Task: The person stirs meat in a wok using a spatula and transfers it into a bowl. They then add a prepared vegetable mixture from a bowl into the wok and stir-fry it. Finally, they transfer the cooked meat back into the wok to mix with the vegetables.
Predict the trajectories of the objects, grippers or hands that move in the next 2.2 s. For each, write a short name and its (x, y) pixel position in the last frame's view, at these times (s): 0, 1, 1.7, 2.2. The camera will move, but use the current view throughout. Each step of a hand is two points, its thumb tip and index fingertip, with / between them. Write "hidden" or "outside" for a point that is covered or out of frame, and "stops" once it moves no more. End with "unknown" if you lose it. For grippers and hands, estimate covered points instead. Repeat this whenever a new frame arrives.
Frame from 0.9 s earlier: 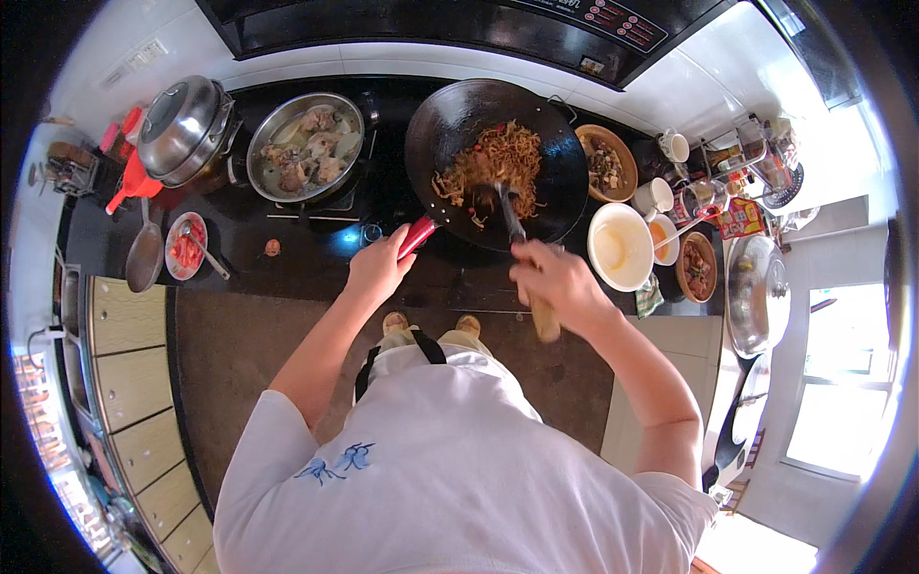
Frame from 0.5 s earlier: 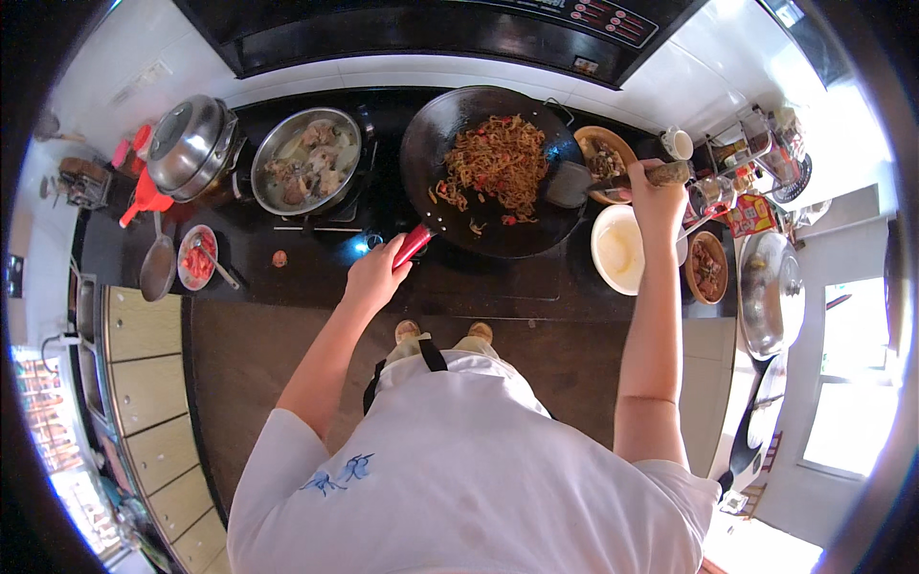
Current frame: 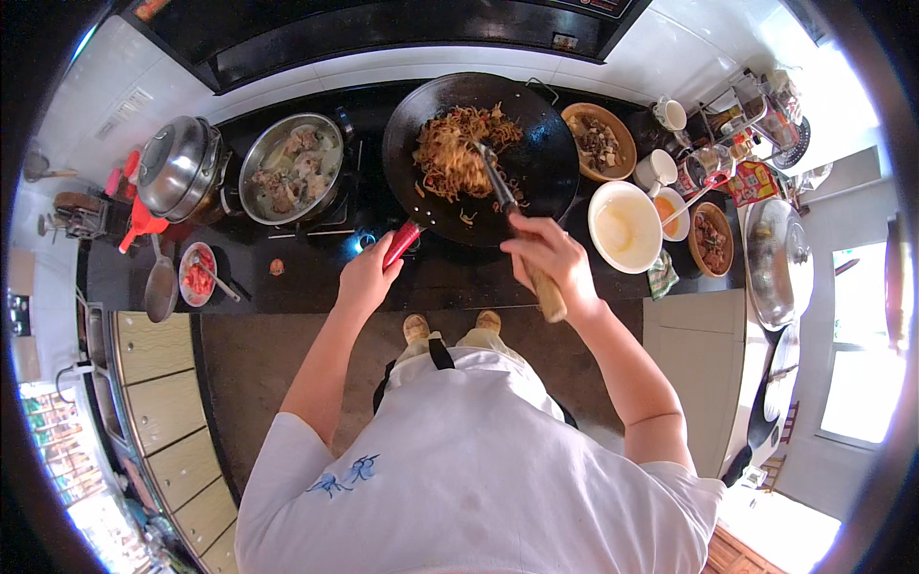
metal spatula with wooden handle: (515, 220) (471, 220) (473, 210) (496, 201)
shredded vegetable stir-fry mixture: (462, 151) (472, 146) (482, 147) (481, 144)
right hand: (522, 256)/(514, 244) (470, 257)/(466, 243) (463, 257)/(462, 247) (489, 231)/(487, 219)

